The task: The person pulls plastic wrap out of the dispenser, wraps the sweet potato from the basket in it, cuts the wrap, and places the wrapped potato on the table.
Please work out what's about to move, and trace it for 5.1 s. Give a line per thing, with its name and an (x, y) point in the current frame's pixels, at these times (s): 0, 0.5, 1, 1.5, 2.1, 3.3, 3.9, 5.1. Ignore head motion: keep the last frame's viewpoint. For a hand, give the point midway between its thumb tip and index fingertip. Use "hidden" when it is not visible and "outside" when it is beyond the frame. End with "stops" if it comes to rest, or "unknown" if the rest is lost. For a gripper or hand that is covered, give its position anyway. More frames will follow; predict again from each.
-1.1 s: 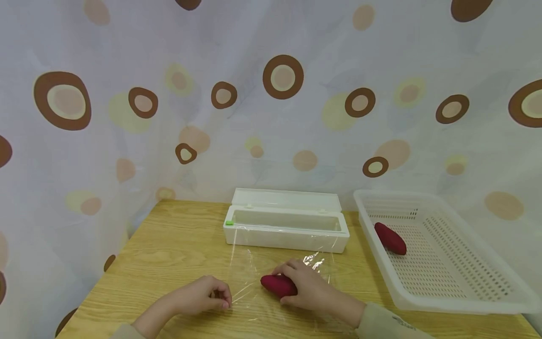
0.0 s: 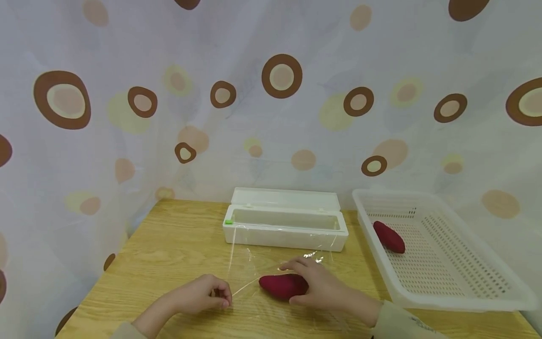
sheet of clear plastic wrap: (282, 281) (282, 281) (281, 281) (281, 281) (282, 281) (284, 281) (284, 273) (283, 267)
left hand: (237, 300) (237, 300) (236, 300) (235, 301) (235, 301) (237, 299) (237, 287) (240, 262)
right hand: (291, 281) (313, 289) (330, 298) (341, 318) (346, 325) (346, 310) (344, 291) (342, 265)

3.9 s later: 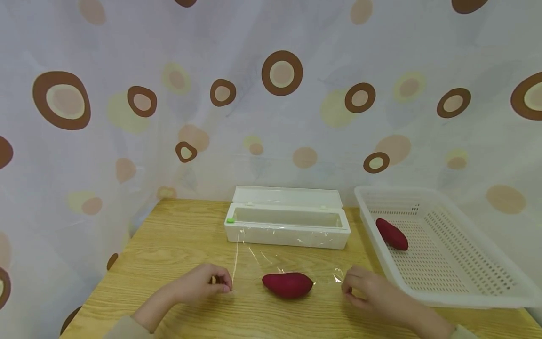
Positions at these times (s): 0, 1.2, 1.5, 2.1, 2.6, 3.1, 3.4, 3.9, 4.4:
purple-red sweet potato: (288, 284) (288, 284) (288, 284) (288, 284) (288, 284) (288, 284) (288, 284) (284, 275) (285, 273)
left hand: (239, 286) (242, 261) (242, 257) (242, 257) stops
right hand: (347, 289) (344, 263) (343, 262) (341, 265) (341, 270) (337, 266) (332, 256) (300, 275) (297, 270)

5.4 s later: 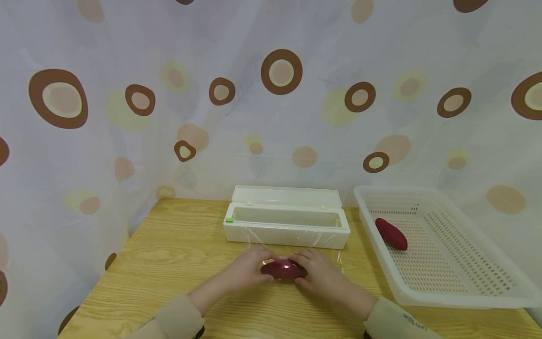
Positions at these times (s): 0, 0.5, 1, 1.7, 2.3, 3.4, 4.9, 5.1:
purple-red sweet potato: (284, 269) (284, 268) (285, 265) (285, 261) (285, 254) (284, 252) stops
sheet of clear plastic wrap: (284, 260) (284, 259) (285, 258) (285, 255) (285, 251) (284, 248) stops
left hand: (283, 265) (285, 264) (285, 262) (284, 255) (282, 250) (280, 246) (272, 238) (266, 231)
right hand: (298, 265) (298, 263) (298, 261) (300, 257) (300, 252) (301, 247) stops

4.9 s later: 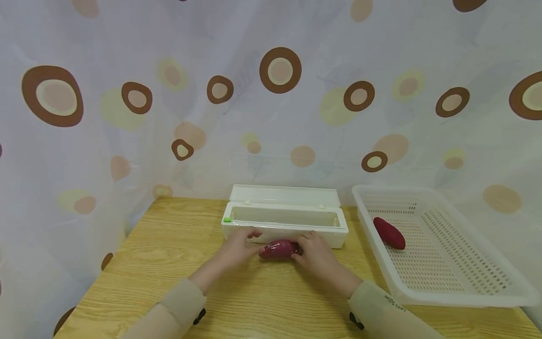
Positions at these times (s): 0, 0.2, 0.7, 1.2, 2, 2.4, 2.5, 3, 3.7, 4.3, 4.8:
purple-red sweet potato: (281, 250) (280, 251) (280, 250) (280, 250) (279, 249) (279, 250) (279, 249) (270, 251) stops
sheet of clear plastic wrap: (281, 247) (280, 247) (280, 246) (280, 246) (279, 245) (279, 246) (279, 246) (266, 249) stops
left hand: (270, 237) (264, 230) (247, 214) (241, 211) (244, 213) stops
right hand: (297, 245) (297, 245) (297, 245) (297, 244) (297, 245) (298, 245) (297, 245) (283, 234) (261, 217) (251, 212) (243, 214)

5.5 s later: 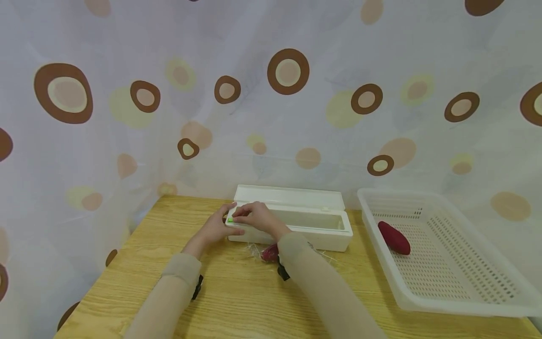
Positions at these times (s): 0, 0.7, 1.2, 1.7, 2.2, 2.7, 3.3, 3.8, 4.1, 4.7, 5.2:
green slide cutter tab: (231, 219) (232, 220) (235, 220) (239, 220) (241, 220) (242, 220) (249, 221) (251, 221) (255, 222) (271, 223) (282, 225)
right hand: (240, 217) (242, 219) (245, 219) (250, 220) (251, 220) (253, 220) (259, 221) (261, 221) (265, 221) (280, 223) (290, 224)

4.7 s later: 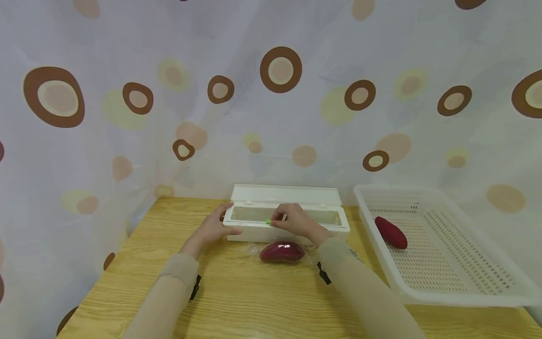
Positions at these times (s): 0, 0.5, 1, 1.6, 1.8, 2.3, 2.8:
green slide cutter tab: (268, 222) (279, 223) (285, 224) (297, 224) (303, 225) (313, 225) hidden
right hand: (277, 221) (287, 222) (294, 223) (305, 223) (310, 224) (320, 224) unknown

